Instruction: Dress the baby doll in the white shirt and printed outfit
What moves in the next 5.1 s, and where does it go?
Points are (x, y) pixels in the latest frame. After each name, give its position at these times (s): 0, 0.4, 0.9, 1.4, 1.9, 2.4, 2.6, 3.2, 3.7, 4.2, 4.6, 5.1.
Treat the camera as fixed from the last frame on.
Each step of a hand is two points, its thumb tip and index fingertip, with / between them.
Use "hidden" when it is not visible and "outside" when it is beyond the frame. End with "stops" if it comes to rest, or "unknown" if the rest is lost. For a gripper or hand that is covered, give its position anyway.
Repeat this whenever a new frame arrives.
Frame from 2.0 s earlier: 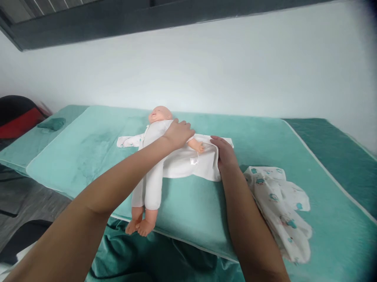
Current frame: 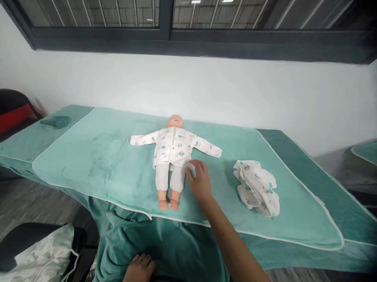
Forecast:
baby doll: (172, 155) (172, 155) (172, 155) (172, 155) (172, 155) (174, 147) (173, 143) stops
white printed baby shirt: (174, 146) (174, 146) (174, 146) (174, 146) (174, 146) (175, 140) (174, 136) stops
white printed baby pants: (257, 187) (257, 187) (258, 181) (223, 180) (227, 175) stops
right hand: (187, 170)/(186, 164) (199, 188)/(198, 182) (254, 202)/(259, 193) (203, 162)/(203, 160) (190, 149)/(191, 150) (190, 141)/(190, 137) (189, 139)/(189, 135) (189, 144)/(190, 141) (207, 144)/(211, 142) (194, 166)/(195, 161) (182, 188)/(185, 177) (197, 189)/(194, 180)

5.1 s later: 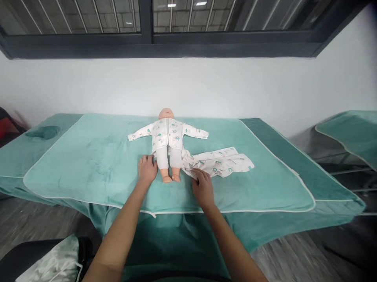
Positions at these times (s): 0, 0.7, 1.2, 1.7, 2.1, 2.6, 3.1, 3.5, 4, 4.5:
white printed baby pants: (217, 163) (192, 157) (155, 160) (134, 173) (182, 203) (154, 179) (175, 192) (159, 196) (168, 202) (172, 195)
left hand: (154, 161)/(154, 156) (179, 165)/(178, 154) (149, 130)/(154, 136) (113, 100)/(127, 108) (162, 165)/(153, 142) (139, 157)/(136, 150) (162, 173)/(161, 167) (163, 166)/(164, 158) (170, 176)/(172, 160) (173, 192)/(174, 174)
right hand: (195, 179)/(191, 171) (186, 142)/(186, 145) (168, 122)/(159, 116) unknown

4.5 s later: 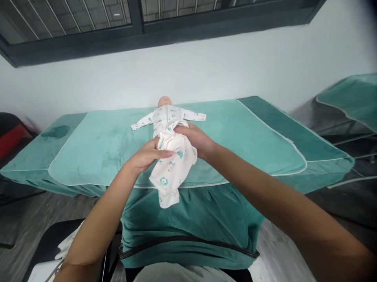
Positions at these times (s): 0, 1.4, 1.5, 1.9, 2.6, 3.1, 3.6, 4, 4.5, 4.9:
white printed baby pants: (174, 163) (179, 146) (177, 146) (177, 142) (173, 134) (172, 132) (173, 134) (174, 137) (175, 140) (177, 152)
left hand: (173, 154)/(173, 145) (179, 135)/(178, 134) (177, 133)/(177, 131) (174, 128)/(176, 125) (169, 116)/(168, 119) (172, 113)/(170, 120) (170, 119)/(169, 124) (176, 130)/(173, 133) (169, 128)/(170, 133) (171, 146)/(169, 147)
right hand: (170, 131)/(167, 132) (187, 137)/(187, 137) (187, 135)/(187, 137) (187, 137)/(186, 137) (182, 124)/(180, 123) (172, 123)/(171, 126) (173, 119)/(170, 123) (172, 124)/(171, 130) (174, 132)/(173, 135) (175, 141)/(174, 141)

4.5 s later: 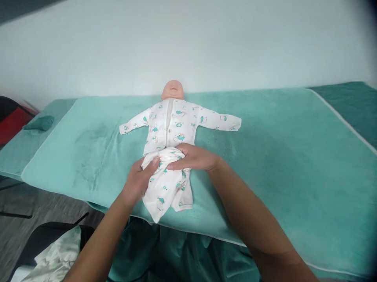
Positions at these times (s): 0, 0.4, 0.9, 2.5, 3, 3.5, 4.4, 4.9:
white printed baby pants: (167, 182) (168, 203) (167, 201) (162, 189) (162, 183) (160, 195) (163, 204) (164, 208)
left hand: (158, 157)/(163, 160) (154, 197)/(156, 188) (146, 201)/(148, 205) (141, 167)/(143, 169) (148, 162)/(145, 159) (146, 183)/(145, 183) (151, 201)/(155, 190) (152, 204)/(154, 187)
right hand: (166, 169)/(167, 167) (170, 173)/(168, 173) (166, 180)/(166, 179) (163, 176)/(164, 172) unknown

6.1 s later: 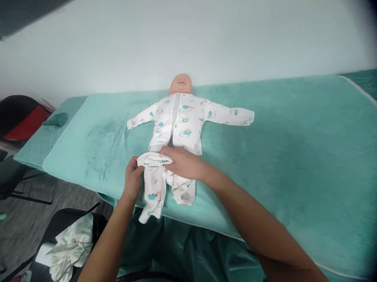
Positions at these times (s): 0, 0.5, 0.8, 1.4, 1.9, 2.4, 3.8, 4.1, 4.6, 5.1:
white printed baby shirt: (179, 121) (179, 121) (179, 121) (179, 117) (189, 117) (186, 120) (184, 117) stops
white printed baby pants: (164, 182) (171, 170) (171, 171) (173, 173) (173, 173) (173, 173) (165, 173) stops
left hand: (147, 166)/(144, 164) (153, 150)/(149, 143) (155, 143)/(156, 138) (167, 148)/(169, 141) (136, 128)/(134, 131) (152, 149)/(152, 146) (150, 149)/(151, 150) (152, 156)/(155, 148) (153, 157)/(153, 155) (152, 149)/(150, 149)
right hand: (167, 164)/(163, 162) (180, 145)/(172, 141) (170, 144)/(171, 140) (179, 146)/(182, 138) (202, 127)/(207, 131) (222, 147)/(224, 146) (189, 163)/(194, 161) (189, 156)/(194, 160) (190, 162)/(196, 161) (194, 149)/(198, 150)

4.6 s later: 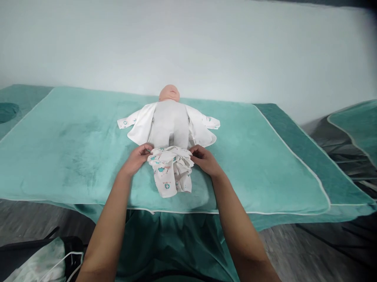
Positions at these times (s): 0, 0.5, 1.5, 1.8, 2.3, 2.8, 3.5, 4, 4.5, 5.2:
white printed baby pants: (171, 168) (171, 166) (173, 151) (173, 150) (173, 150) (173, 149) (174, 151) (172, 153) (173, 150) (172, 148)
left hand: (154, 154)/(153, 153) (154, 146)/(151, 146) (159, 123)/(158, 121) (161, 122)/(157, 123) (158, 121)/(153, 120) (163, 128)/(163, 127) (163, 127)/(163, 125) (155, 121)/(155, 121) (154, 120)/(155, 121) (158, 108)/(152, 113)
right hand: (188, 156)/(190, 155) (189, 146)/(192, 146) (186, 131)/(188, 130) (186, 122)/(187, 123) (180, 113)/(184, 116) (188, 127)/(189, 128) (188, 125)/(195, 127) (189, 122)/(190, 123) (186, 113)/(188, 117) (172, 102)/(176, 103)

